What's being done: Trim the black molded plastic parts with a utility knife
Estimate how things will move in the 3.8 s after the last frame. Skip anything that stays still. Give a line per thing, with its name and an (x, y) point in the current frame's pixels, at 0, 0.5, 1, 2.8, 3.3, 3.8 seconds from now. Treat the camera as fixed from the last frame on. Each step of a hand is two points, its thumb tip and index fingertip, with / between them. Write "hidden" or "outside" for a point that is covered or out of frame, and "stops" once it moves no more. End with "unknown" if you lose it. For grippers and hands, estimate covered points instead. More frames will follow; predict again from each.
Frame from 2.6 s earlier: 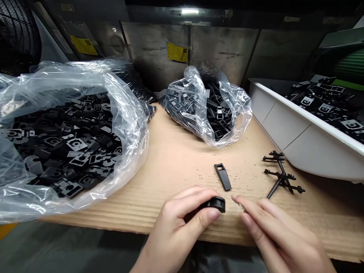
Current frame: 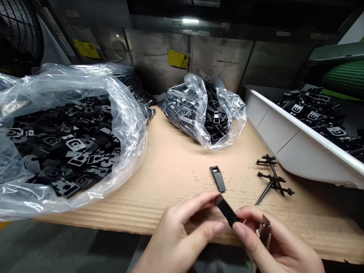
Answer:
black molded plastic clip: (227, 211) (214, 210) (219, 221) hidden hidden hidden
black molded plastic clip: (218, 179) (218, 179) (218, 179) (218, 179) (226, 185) (208, 205)
metal utility knife: hidden hidden (238, 199) hidden hidden (233, 207)
left hand: (221, 226)/(220, 192) (212, 217)/(226, 205) (218, 224)/(233, 220) (202, 190)/(201, 199) (218, 186)/(218, 189) (204, 210)/(214, 205)

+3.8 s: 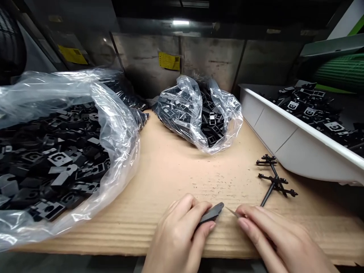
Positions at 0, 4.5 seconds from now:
metal utility knife: (237, 215) (229, 214)
right hand: (249, 225)/(241, 228) (238, 224)/(230, 224)

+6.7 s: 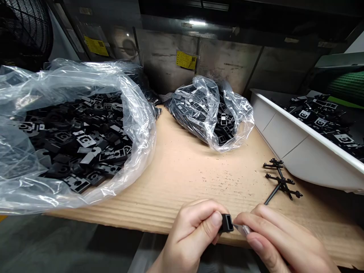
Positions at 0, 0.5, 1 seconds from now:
metal utility knife: hidden (254, 218) (264, 239)
left hand: (225, 212)/(229, 239) (226, 217)/(230, 245) (225, 216)/(236, 229)

